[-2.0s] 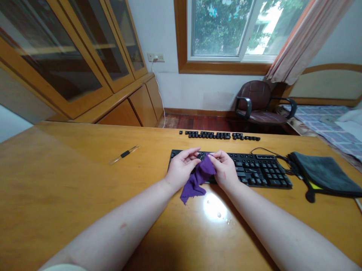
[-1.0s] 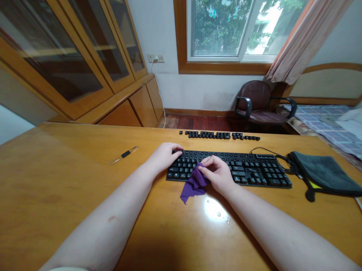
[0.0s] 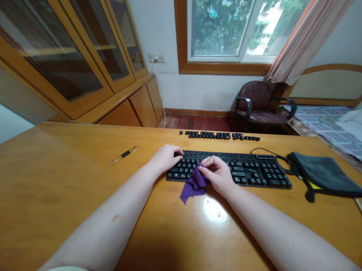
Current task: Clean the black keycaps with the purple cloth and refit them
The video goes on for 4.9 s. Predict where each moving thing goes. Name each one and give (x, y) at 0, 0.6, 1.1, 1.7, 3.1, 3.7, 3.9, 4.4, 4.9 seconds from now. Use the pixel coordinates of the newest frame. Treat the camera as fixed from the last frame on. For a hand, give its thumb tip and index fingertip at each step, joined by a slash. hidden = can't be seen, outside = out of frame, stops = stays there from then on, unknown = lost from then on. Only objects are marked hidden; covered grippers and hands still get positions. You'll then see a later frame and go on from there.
black keycap: (190, 136) (190, 136) (190, 136) (190, 136) (192, 165) stops
left hand: (182, 157)/(183, 155) (183, 159)/(183, 157) (181, 158)/(183, 157) (180, 149)/(181, 146) (194, 170)/(191, 162) (196, 171)/(194, 165) (196, 172)/(193, 167) (193, 168)/(194, 163) (193, 170)/(193, 165)
right hand: (200, 168)/(205, 169) (199, 169)/(205, 170) (199, 169)/(204, 170) (199, 169)/(205, 170) (202, 163)/(204, 163) (203, 162)/(202, 160) (199, 169)/(195, 164) stops

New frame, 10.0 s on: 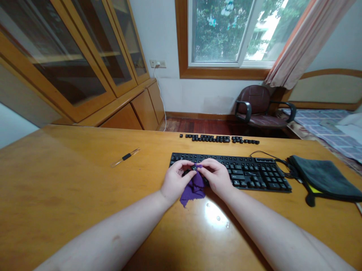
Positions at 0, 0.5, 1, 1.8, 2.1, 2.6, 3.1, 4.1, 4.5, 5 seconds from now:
black keycap: (195, 168) (195, 167) (195, 169) (194, 169) (195, 167) (193, 169) (193, 169) (184, 157) (186, 158) hidden
left hand: (195, 172)/(193, 164) (194, 170)/(194, 164) (194, 172)/(194, 166) (194, 171)/(196, 164) (194, 170)/(195, 164) (196, 174)/(192, 160) (196, 175)/(193, 162) (185, 160)/(187, 155) stops
right hand: (199, 168)/(197, 167) (199, 169)/(194, 165) (199, 169)/(197, 162) (197, 168)/(198, 163) (196, 172)/(198, 165) (197, 170)/(195, 167) (197, 171)/(196, 169) (204, 163)/(203, 161) stops

